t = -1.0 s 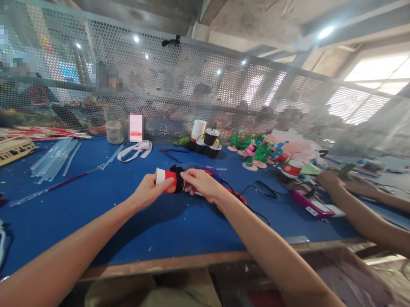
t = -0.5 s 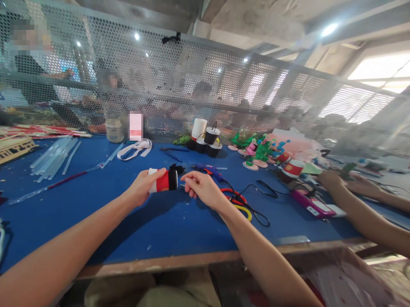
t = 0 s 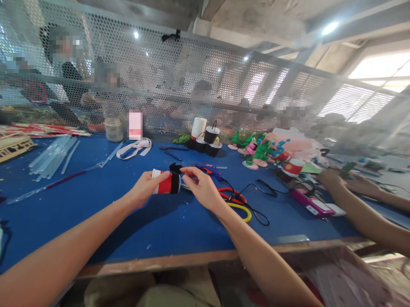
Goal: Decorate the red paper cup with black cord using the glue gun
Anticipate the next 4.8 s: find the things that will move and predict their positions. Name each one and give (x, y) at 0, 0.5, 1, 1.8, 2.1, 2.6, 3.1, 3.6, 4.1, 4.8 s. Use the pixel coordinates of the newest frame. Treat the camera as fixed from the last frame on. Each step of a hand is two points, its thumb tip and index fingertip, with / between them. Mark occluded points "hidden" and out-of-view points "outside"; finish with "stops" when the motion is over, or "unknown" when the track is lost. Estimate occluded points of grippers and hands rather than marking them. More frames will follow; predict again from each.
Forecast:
blue glue gun: (212, 171) (212, 171) (212, 171) (207, 166) (206, 155) (199, 175) (197, 180) stops
left hand: (173, 173)/(168, 182) (178, 181)/(171, 189) (174, 179)/(167, 187) (172, 181)/(160, 189) stops
right hand: (185, 176)/(180, 173) (181, 176)/(167, 176) (188, 173)/(181, 175) (210, 172)/(210, 168) (204, 165)/(207, 168) (195, 186)/(198, 191) (195, 190)/(200, 196) (196, 190)/(202, 198) (196, 191)/(205, 200) (196, 191)/(205, 199)

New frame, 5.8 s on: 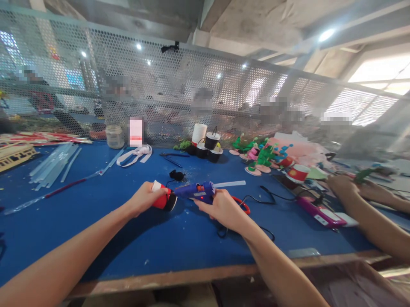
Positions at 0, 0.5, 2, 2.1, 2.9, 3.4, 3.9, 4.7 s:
blue glue gun: (197, 190) (198, 188) (199, 191) (199, 189) (199, 187) (203, 183) (208, 173) (218, 187)
left hand: (172, 189)/(162, 199) (172, 191)/(164, 200) (172, 190)/(162, 198) (172, 191)/(162, 200) (173, 193)/(161, 202) (172, 192)/(160, 201) (171, 190)/(157, 197) (175, 200)/(163, 209)
right hand: (197, 199)/(202, 208) (197, 197)/(205, 206) (198, 200)/(207, 211) (198, 198)/(206, 209) (197, 197)/(205, 207) (200, 192)/(204, 193) (208, 174)/(217, 185) (170, 181)/(171, 186)

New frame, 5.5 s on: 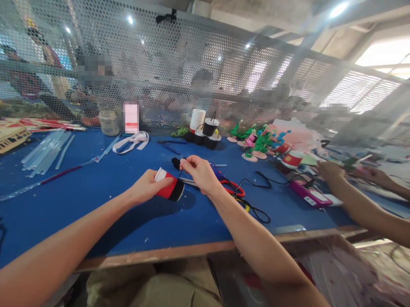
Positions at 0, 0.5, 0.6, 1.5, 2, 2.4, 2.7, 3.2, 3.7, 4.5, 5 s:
red paper cup: (168, 186) (170, 184) (170, 184) (170, 183) (166, 174) (161, 175) (160, 180) (162, 181) (161, 182) (157, 180) (156, 180)
blue glue gun: (217, 171) (217, 171) (217, 171) (217, 171) (217, 171) (217, 171) (217, 171) (217, 171) (205, 166) (192, 169) (188, 178)
left hand: (176, 180)/(165, 188) (176, 181)/(163, 191) (175, 182)/(162, 191) (175, 183)/(161, 192) (170, 176)/(161, 185) (165, 164)/(168, 171) (167, 168)/(166, 177) (171, 174)/(162, 183) (168, 174)/(156, 182) (165, 170)/(157, 179) (165, 170)/(159, 178)
right hand: (180, 160)/(181, 167) (178, 162)/(180, 170) (177, 163)/(179, 171) (173, 167)/(176, 174) (180, 154)/(173, 169) (171, 175)/(169, 164) (169, 183)/(166, 170) (176, 159)/(168, 164) (210, 173)/(212, 171) (189, 181)/(191, 183) (190, 187)/(197, 194)

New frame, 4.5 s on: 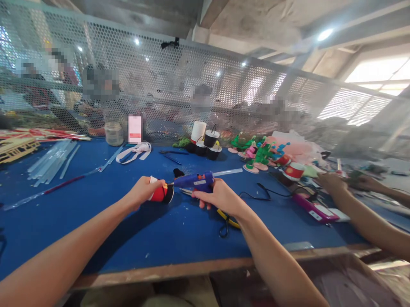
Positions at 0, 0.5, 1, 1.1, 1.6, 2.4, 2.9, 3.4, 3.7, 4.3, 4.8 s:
blue glue gun: (195, 181) (192, 190) (192, 189) (190, 193) (190, 194) (194, 186) (195, 186) (196, 186) (196, 187) (193, 193) (196, 186)
right hand: (193, 193)/(194, 195) (193, 199)/(200, 207) (194, 199)/(198, 204) (194, 199)/(198, 204) (194, 200)/(197, 205) (196, 197)/(199, 202) (195, 196)/(202, 203) (196, 196)/(202, 202) (197, 197)/(205, 205) (197, 202)/(204, 209) (197, 196)/(203, 203)

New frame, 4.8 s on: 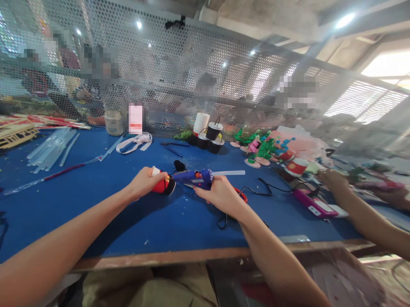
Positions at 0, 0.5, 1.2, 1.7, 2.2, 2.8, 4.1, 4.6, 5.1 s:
red paper cup: (163, 182) (163, 182) (163, 182) (163, 181) (164, 180) (167, 182) (170, 189) (171, 187) (169, 185)
blue glue gun: (195, 177) (195, 174) (196, 177) (207, 161) (211, 164) (215, 168) stops
left hand: (169, 174)/(162, 183) (170, 174)/(160, 184) (170, 174)/(162, 184) (168, 173)/(159, 182) (169, 174)/(161, 184) (172, 179)/(160, 188) (179, 180)/(171, 188) (179, 180)/(169, 189) (175, 177)/(169, 187)
right hand: (196, 187)/(202, 194) (194, 184)/(200, 191) (196, 187)/(200, 194) (203, 172)/(207, 174) unknown

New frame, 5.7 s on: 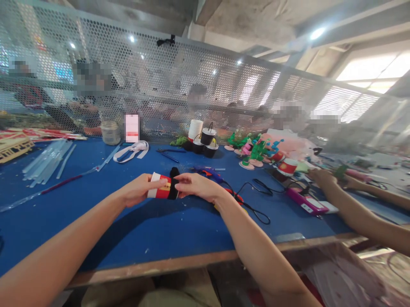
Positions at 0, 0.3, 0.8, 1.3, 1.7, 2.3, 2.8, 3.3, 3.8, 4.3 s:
red paper cup: (163, 187) (159, 195) (160, 200) (159, 201) (160, 202) (159, 200) (159, 204) (159, 205) (159, 204) (160, 199)
bundle of black cord: (174, 172) (174, 172) (171, 166) (166, 160) (161, 166) (159, 159) (169, 163) (168, 163) (159, 143) (180, 144)
left hand: (170, 181)/(169, 188) (170, 186)/(167, 191) (171, 194)/(167, 199) (171, 195)/(167, 200) (171, 194)/(167, 200) (171, 193)/(168, 197) (170, 198)/(168, 204) (170, 199)/(167, 205) (171, 198)/(168, 203) (171, 193)/(169, 198)
right hand: (173, 187)/(170, 182) (181, 175)/(178, 175) (172, 172)/(168, 167) (168, 165)/(170, 161) (166, 166)/(166, 161) (164, 153)/(165, 154) (164, 137)/(162, 138) (162, 154)/(162, 154) (164, 142)/(166, 142) (188, 153)/(187, 159)

